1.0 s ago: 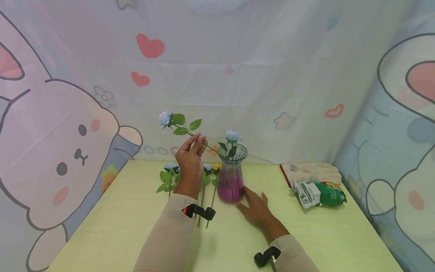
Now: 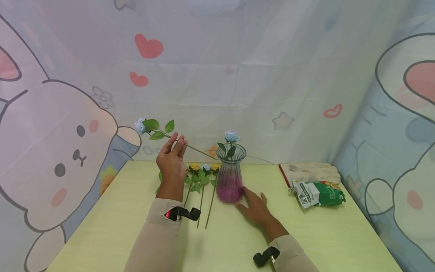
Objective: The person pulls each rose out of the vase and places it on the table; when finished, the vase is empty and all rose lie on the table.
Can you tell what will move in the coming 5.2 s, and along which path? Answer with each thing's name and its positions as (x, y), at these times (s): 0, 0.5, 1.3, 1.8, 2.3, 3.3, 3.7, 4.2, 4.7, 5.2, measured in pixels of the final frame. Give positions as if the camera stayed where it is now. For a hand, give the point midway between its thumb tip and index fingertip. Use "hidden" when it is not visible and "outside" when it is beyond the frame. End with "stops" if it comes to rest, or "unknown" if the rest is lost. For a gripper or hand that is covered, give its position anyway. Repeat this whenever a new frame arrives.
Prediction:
light blue rose: (165, 136) (162, 146) (158, 176) (152, 182) (152, 184) (155, 189) stops
left hand: (181, 136) (176, 148) (165, 176) (159, 182) (158, 183) (158, 181) (164, 174) (189, 163) (215, 149) (221, 146)

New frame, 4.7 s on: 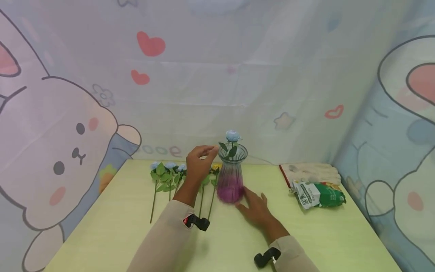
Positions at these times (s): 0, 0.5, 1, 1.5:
light blue rose: (232, 150) (232, 149) (228, 143) (218, 142)
left hand: (216, 148) (223, 146) (217, 139) (210, 136)

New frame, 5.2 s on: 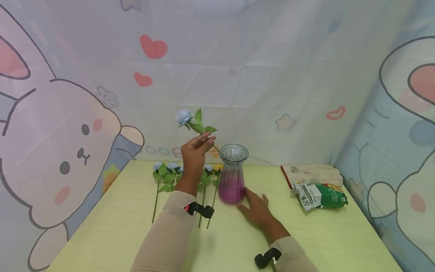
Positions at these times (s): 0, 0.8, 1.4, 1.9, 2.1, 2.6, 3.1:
light blue rose: (204, 137) (173, 136) (162, 151) (152, 169) (146, 178) (141, 185) hidden
left hand: (211, 136) (181, 133) (168, 147) (157, 160) (153, 167) (147, 179) unknown

